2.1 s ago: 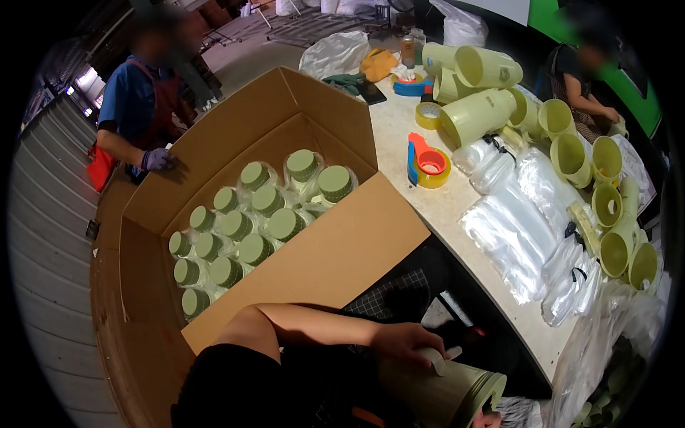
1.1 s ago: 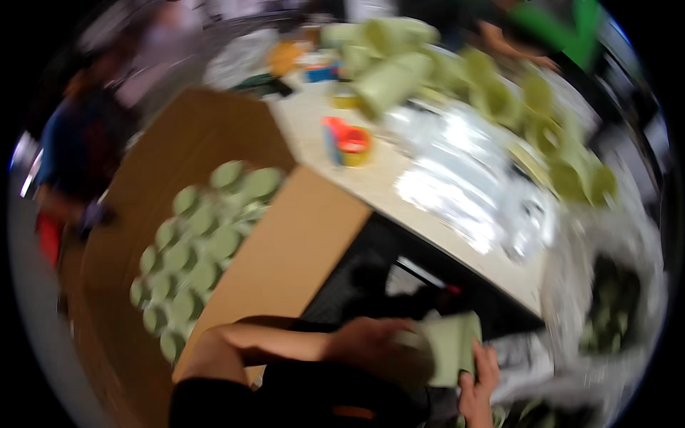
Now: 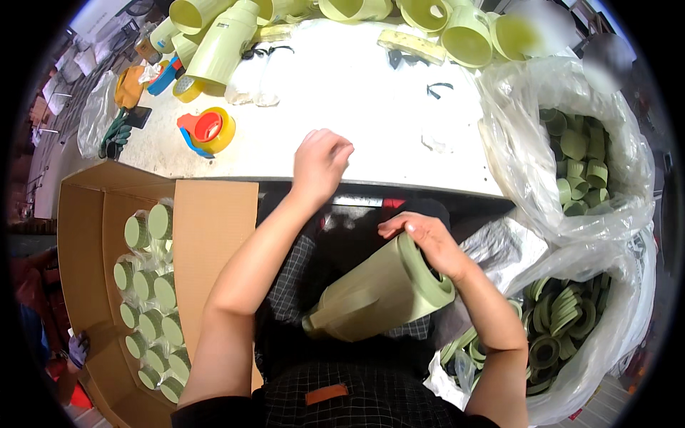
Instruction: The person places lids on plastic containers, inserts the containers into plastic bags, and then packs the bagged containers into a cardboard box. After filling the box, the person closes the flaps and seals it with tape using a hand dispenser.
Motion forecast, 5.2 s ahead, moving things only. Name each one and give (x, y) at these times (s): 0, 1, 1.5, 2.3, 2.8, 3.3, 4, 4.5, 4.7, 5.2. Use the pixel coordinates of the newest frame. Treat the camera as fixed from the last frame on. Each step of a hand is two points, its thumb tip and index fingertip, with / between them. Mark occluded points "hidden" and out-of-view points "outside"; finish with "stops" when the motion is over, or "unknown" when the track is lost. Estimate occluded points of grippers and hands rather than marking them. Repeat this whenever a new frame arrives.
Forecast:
pale green thermos jug: (375, 294) (380, 271) (380, 271) (311, 245) (307, 246) (306, 247) (304, 249) (301, 254) (283, 259) (101, 236)
clear plastic bag: hidden (369, 160) (402, 194) (291, 248) (287, 248) (290, 245) (292, 244) (291, 247) (269, 252) (107, 240)
left hand: (348, 148)/(345, 148) (384, 166)/(392, 173) (369, 193)/(363, 190) (293, 310)/(276, 277) (282, 311)/(278, 290) (286, 305)/(279, 290) (290, 304)/(282, 291) (292, 306)/(282, 293) (277, 309)/(263, 299) (107, 254)/(114, 255)
right hand: (407, 222)/(385, 229) (421, 188)/(423, 184) (453, 224)/(450, 207) (352, 315)/(351, 284) (344, 328)/(352, 273) (342, 328)/(353, 274) (340, 329)/(347, 276) (339, 327)/(343, 281) (330, 329)/(336, 278) (278, 320)/(261, 278)

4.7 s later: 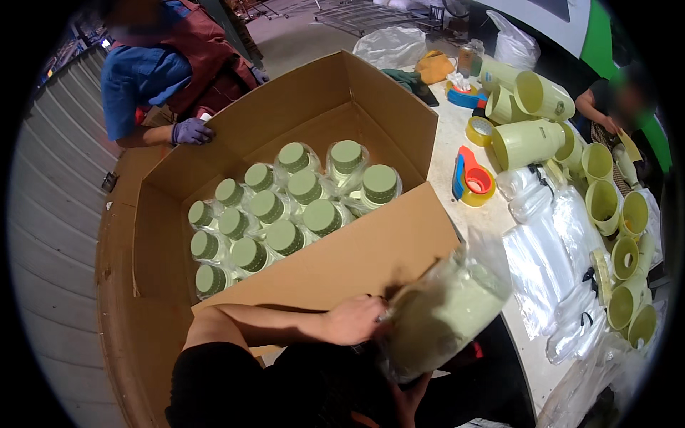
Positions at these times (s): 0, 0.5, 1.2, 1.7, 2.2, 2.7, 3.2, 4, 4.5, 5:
pale green thermos jug: (444, 316) (321, 115) (349, 140) (349, 140) (349, 140) (349, 140) (349, 140) (349, 140) hidden hidden
clear plastic bag: (449, 305) (322, 123) (348, 146) (348, 146) (348, 146) (348, 146) (348, 146) hidden hidden hidden
brown cardboard box: (291, 203) (291, 203) (291, 203) (291, 203) (284, 193) (281, 188) (274, 191) (270, 225) (276, 247) (268, 250)
left hand: (386, 329)/(386, 313) (309, 129)/(309, 135) (357, 326)/(382, 292) (341, 306)/(369, 277) (336, 273)/(355, 251) (417, 204)/(419, 196) (376, 301)/(391, 282) (284, 127)/(272, 110) (162, 250)/(139, 241) (233, 305)/(217, 288)
right hand: (385, 376)/(428, 355) (386, 339)/(414, 306) (441, 391)/(434, 356) unknown

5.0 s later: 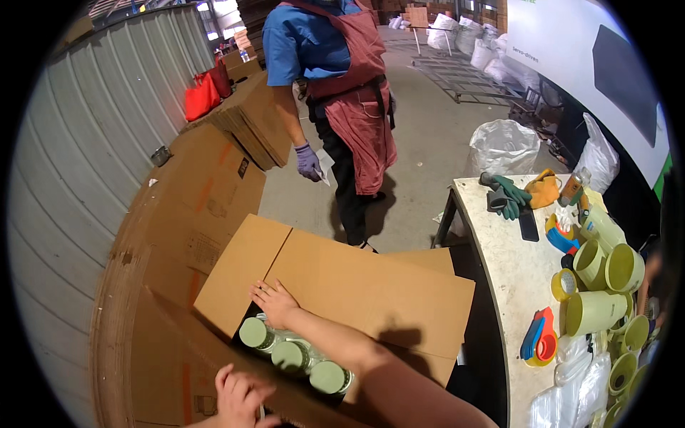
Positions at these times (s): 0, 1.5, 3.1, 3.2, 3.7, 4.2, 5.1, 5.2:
brown cardboard box: (316, 326) (358, 329) (354, 318) (346, 324) (353, 208) (357, 98) stops
brown cardboard box: hidden hidden hidden hidden hidden (205, 332) (205, 313) (187, 299)
left hand: (286, 418)/(269, 390) (418, 371)/(415, 354) (249, 242)/(232, 241) (240, 241)/(226, 246) (332, 75)/(319, 68) (212, 315)/(199, 311) (182, 382)/(181, 381) (153, 362)/(152, 358)
right hand: (267, 326)/(252, 295) outside (458, 346)/(437, 344) (449, 344)/(429, 344) (430, 312)/(412, 320) (363, 322)/(363, 334) (254, 351)/(259, 355) (244, 345)/(249, 350)

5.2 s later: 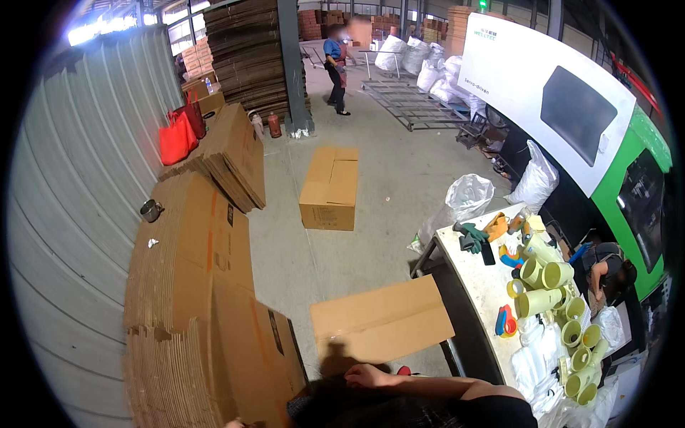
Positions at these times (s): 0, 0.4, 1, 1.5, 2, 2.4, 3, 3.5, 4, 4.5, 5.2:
brown cardboard box: (262, 362) (343, 285) (375, 302) (428, 258) (432, 271) (415, 287) (413, 291) (430, 301) (396, 321) (400, 297) (381, 307)
red and blue tape dispenser: (505, 322) (505, 322) (505, 322) (505, 322) (505, 322) (505, 322) (505, 322) (505, 322) (498, 322) (423, 317) (357, 260)
left hand: (257, 425)/(247, 422) (328, 349)/(322, 342) (301, 294)/(325, 275) (345, 241)/(341, 226) (371, 321)/(375, 311) (370, 272)/(369, 242) (371, 354)/(373, 343) (406, 324)/(417, 292) (363, 330)/(369, 300) (393, 306)/(395, 301) (298, 247)/(295, 251)
right hand: (345, 377)/(346, 380) (330, 336)/(356, 289) (439, 294)/(449, 261) (502, 296)/(518, 267) (533, 323)/(540, 314) (433, 341)/(441, 323) (432, 340)/(441, 322) (461, 314)/(464, 306) (497, 331)/(500, 333) (432, 317)/(438, 321) (364, 262)/(365, 250)

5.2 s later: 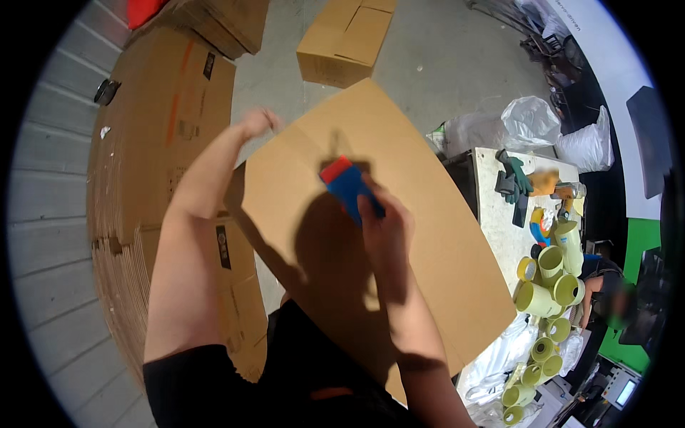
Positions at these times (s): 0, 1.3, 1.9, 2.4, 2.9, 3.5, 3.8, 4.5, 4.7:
brown cardboard box: (375, 235) (337, 246) (354, 202) (411, 228) (448, 238) (448, 238) (448, 238) (390, 261) (394, 256)
red and blue tape dispenser: (351, 190) (499, 313) stops
pale green thermos jug: hidden hidden (436, 300) (436, 300) (448, 326) (462, 360) (481, 386) (451, 406) (440, 424)
left hand: (278, 126)/(274, 129) (276, 106)/(257, 105) (114, 203)/(122, 202) (334, 303)/(333, 271) (361, 292)/(360, 279) (420, 319)/(422, 303) (410, 320)/(411, 302) (393, 297)/(399, 270) (406, 290)/(411, 279)
right hand: (360, 200)/(368, 178) (478, 328)/(482, 326) (406, 346)/(417, 343) (398, 305)/(397, 306) (392, 280)/(392, 282) (454, 378)/(453, 372) (469, 399)/(470, 396) (443, 422)/(447, 420) outside

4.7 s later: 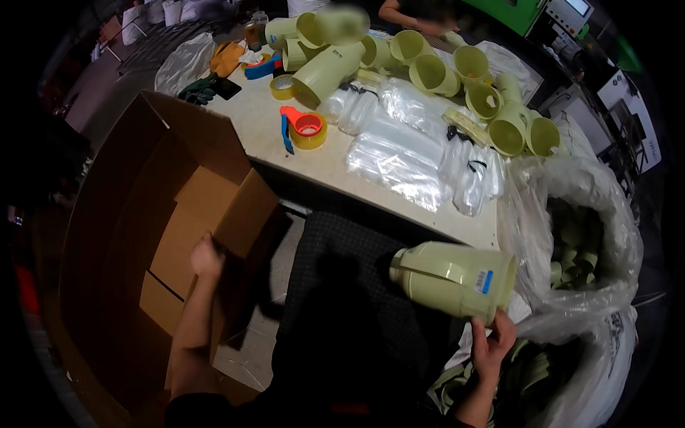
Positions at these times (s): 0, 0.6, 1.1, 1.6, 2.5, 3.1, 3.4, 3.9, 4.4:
brown cardboard box: (166, 246) (214, 243) stops
pale green thermos jug: (455, 280) (385, 310) (402, 222) (399, 230) (369, 265) (403, 298) (400, 300) (402, 298) (411, 286)
green cup-shaped cap: hidden hidden hidden (488, 240) (379, 320) hidden hidden hidden (367, 286)
green ring-shaped lid: hidden hidden hidden hidden hidden (505, 288) (444, 287) (439, 285) (444, 288)
left hand: (225, 250)/(210, 239) (378, 284)/(385, 261) (379, 185)/(385, 186) (372, 202)/(381, 203) (398, 199)/(395, 224) (383, 289)/(390, 276) (377, 288)/(383, 277) (379, 304)/(382, 273) (407, 186)/(405, 183)
right hand: (473, 316)/(483, 310) (431, 263)/(438, 264) (559, 232)/(575, 233) (514, 238)/(505, 218) (484, 342)/(509, 338) (491, 310)/(510, 298) (432, 320)/(441, 290) (433, 296)/(438, 278) (438, 286)/(445, 251)

